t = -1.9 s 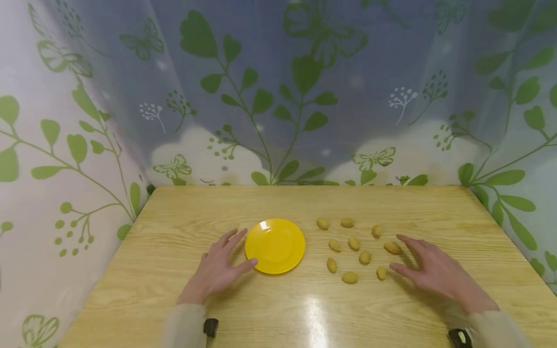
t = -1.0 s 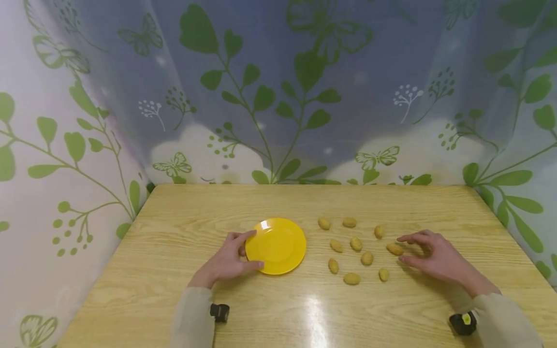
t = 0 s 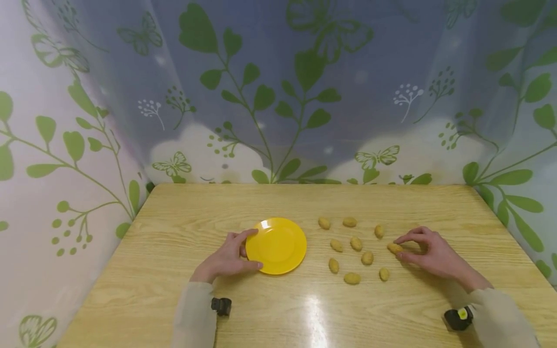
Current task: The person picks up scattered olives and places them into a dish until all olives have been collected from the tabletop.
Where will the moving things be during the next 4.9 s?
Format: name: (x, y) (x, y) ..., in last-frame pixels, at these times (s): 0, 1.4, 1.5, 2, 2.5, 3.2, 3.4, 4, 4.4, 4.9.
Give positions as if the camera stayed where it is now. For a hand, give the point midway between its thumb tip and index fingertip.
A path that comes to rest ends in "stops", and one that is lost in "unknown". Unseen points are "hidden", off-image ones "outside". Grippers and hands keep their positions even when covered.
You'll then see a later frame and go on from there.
yellow-green olive: (395, 248) (388, 242) (385, 241) (365, 238) (351, 238) (334, 241) (330, 242) (312, 243) (300, 244) (291, 247)
right hand: (391, 245) (383, 241) (380, 240) (361, 237) (347, 237) (332, 241) (328, 241) (310, 242) (300, 244) (290, 246)

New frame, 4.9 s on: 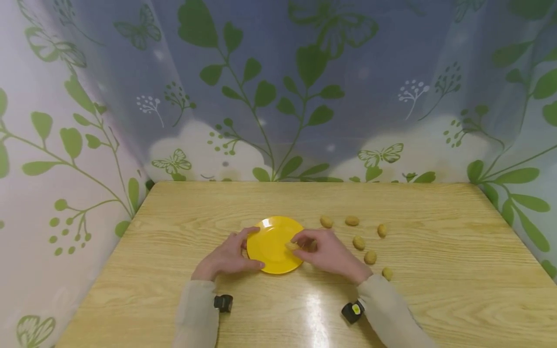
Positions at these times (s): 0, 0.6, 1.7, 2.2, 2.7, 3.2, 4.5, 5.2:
right hand: (292, 245) (286, 250) (286, 249) (291, 247) (302, 245) (321, 243) (369, 247) (382, 261)

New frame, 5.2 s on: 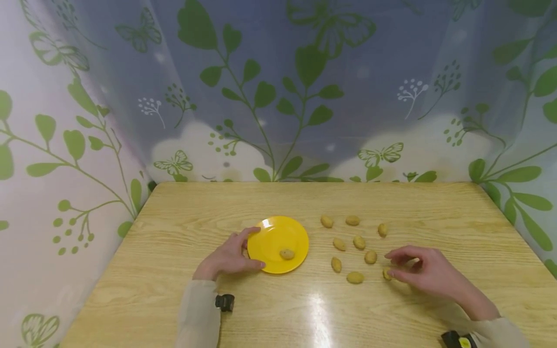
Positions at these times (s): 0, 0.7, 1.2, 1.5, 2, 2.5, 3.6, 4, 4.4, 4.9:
yellow-green olive: (387, 274) (387, 273) (388, 273) (388, 272) (389, 272) (386, 264) (346, 248) (324, 245) (310, 245) (302, 244)
right hand: (382, 261) (381, 268) (379, 269) (379, 269) (381, 268) (379, 261) (341, 246) (320, 244) (308, 243) (299, 243)

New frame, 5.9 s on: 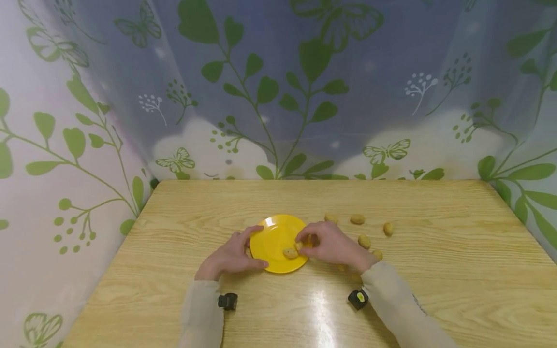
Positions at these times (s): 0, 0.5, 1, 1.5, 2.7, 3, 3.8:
right hand: (297, 244) (300, 244) (315, 243) (337, 246) (359, 267) (358, 273) (354, 275)

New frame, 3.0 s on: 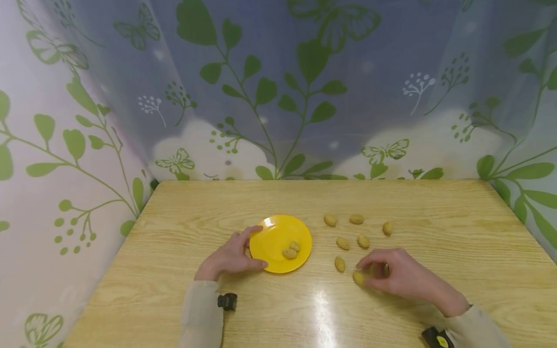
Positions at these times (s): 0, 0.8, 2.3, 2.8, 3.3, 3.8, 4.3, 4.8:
yellow-green olive: (359, 277) (359, 279) (358, 265) (346, 251) (329, 242) (313, 238) (304, 236) (300, 235)
right hand: (357, 272) (353, 275) (352, 261) (342, 248) (327, 240) (311, 236) (304, 234) (299, 233)

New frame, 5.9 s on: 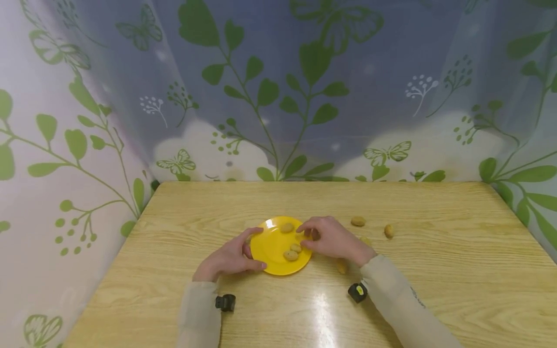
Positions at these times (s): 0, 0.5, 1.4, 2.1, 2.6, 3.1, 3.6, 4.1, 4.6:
right hand: (299, 235) (301, 235) (320, 234) (340, 238) (358, 242) (370, 248) (372, 253) stops

